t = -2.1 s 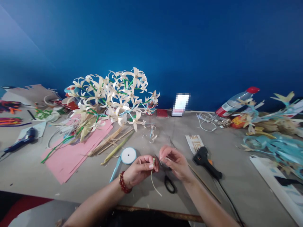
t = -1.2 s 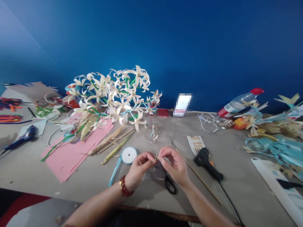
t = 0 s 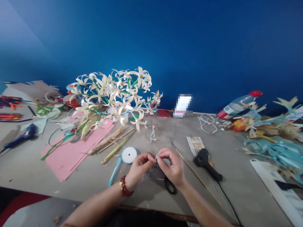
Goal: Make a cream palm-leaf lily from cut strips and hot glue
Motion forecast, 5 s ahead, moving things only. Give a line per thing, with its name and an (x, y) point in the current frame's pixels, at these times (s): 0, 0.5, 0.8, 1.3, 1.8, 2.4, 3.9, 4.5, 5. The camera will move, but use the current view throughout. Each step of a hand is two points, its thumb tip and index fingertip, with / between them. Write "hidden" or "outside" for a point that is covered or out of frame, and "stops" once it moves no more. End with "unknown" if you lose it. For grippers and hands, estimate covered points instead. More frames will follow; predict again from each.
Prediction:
right hand: (159, 157)/(160, 159) (159, 157)/(159, 158) (158, 160)/(158, 157) (159, 160)/(157, 156) (160, 157)/(159, 153) (158, 158)/(158, 154) (159, 164)/(159, 159) stops

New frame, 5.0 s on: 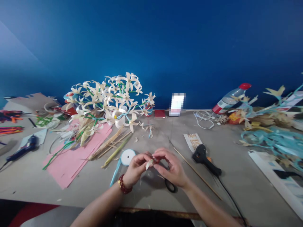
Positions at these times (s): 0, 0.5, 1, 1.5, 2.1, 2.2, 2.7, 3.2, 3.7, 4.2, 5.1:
cream palm-leaf lily with thin stem: (151, 163) (151, 166) (155, 160) (151, 154) stops
black hot glue gun: (203, 158) (203, 158) (203, 158) (203, 158) (204, 157) (204, 157) (206, 156) (211, 163) (170, 174) stops
left hand: (152, 163)/(152, 166) (153, 169)/(153, 170) (154, 164)/(154, 167) (149, 158)/(150, 162) stops
right hand: (155, 165)/(153, 159) (155, 170)/(156, 168) (155, 163)/(160, 165) (173, 142)/(173, 145) (208, 164)/(207, 154) (208, 164)/(207, 156) (210, 162)/(208, 156) (207, 167)/(199, 165) (168, 178)/(167, 173) stops

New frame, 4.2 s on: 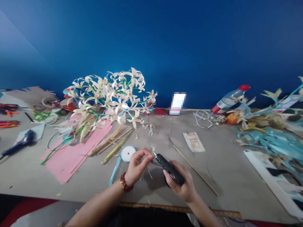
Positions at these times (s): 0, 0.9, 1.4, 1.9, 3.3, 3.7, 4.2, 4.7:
black hot glue gun: (169, 169) (169, 170) (173, 166) (202, 156) stops
right hand: (167, 173)/(167, 170) (167, 173)/(167, 171) (173, 169)/(173, 165) (208, 162)/(206, 154) (159, 149)/(157, 151) (158, 153)/(157, 147) (160, 154)/(155, 153) (159, 154)/(155, 153)

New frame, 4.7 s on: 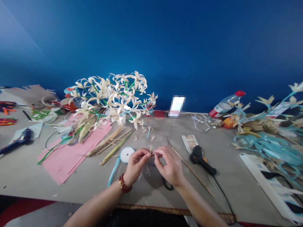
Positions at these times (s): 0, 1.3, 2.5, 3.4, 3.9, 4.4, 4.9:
cream palm-leaf lily with thin stem: (151, 151) (152, 153) (152, 153) (154, 155) (156, 159) (157, 161) (157, 162)
left hand: (151, 154)/(151, 156) (152, 156)/(151, 160) (153, 156)/(151, 160) (152, 158)/(153, 162) (153, 161)/(155, 163) (154, 163)/(155, 164) (155, 163)/(156, 165)
right hand: (158, 156)/(154, 154) (157, 153)/(155, 154) (158, 154)/(156, 153) (159, 157)/(157, 155) (159, 161)/(159, 161) (155, 163)/(157, 165) (156, 163)/(157, 165)

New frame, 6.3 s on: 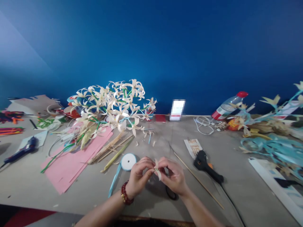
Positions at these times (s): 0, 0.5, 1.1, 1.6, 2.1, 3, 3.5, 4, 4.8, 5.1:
cream palm-leaf lily with thin stem: (157, 169) (155, 164) (148, 156) (149, 156) (151, 158) (152, 162) (152, 161) (153, 162) (148, 166) (147, 166)
black hot glue gun: (205, 164) (205, 164) (205, 164) (205, 164) (205, 164) (205, 164) (208, 165) (226, 161) (172, 188) (168, 187)
left hand: (155, 171)/(156, 173) (152, 166)/(153, 170) (147, 159)/(148, 161) (147, 159)/(148, 161) (150, 161)/(151, 163) (150, 163)/(152, 165) (150, 162)/(152, 165) (152, 163)/(152, 166) (149, 168)/(148, 174) (148, 170)/(148, 173)
right hand: (156, 171)/(158, 173) (163, 165)/(160, 163) (195, 149)/(191, 155) (206, 154)/(202, 153) unknown

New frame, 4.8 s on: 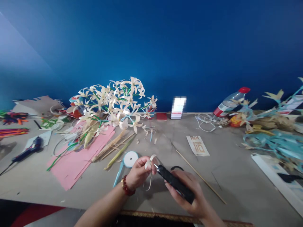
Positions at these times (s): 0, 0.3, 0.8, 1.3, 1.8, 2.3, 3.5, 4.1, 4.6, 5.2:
cream palm-leaf lily with thin stem: (151, 163) (149, 163) (150, 163) (150, 163) (149, 164) (149, 164) (154, 163) (155, 168) (153, 169) (150, 160)
black hot glue gun: (174, 183) (170, 182) (170, 182) (171, 183) (170, 184) (170, 184) (205, 160) (203, 165) stops
small cream palm-leaf petal: (138, 141) (138, 141) (138, 141) (138, 141) (138, 141) (138, 141) (138, 141) (138, 141) (142, 146) (163, 160)
left hand: (151, 165)/(151, 170) (151, 166)/(150, 170) (151, 167)/(151, 170) (151, 168)/(151, 170) (150, 168)/(151, 171) (150, 167)/(150, 170) (155, 165)/(154, 172) (153, 171)/(153, 173) (151, 171)/(152, 175) (154, 165)/(151, 170)
right hand: (172, 185)/(170, 178) (170, 184)/(167, 179) (170, 183)/(167, 178) (170, 183)/(167, 182) (169, 184)/(167, 182) (169, 184)/(168, 183) (209, 165)/(209, 158) (145, 139)/(146, 140) (138, 144)/(140, 144) (172, 159)/(166, 162)

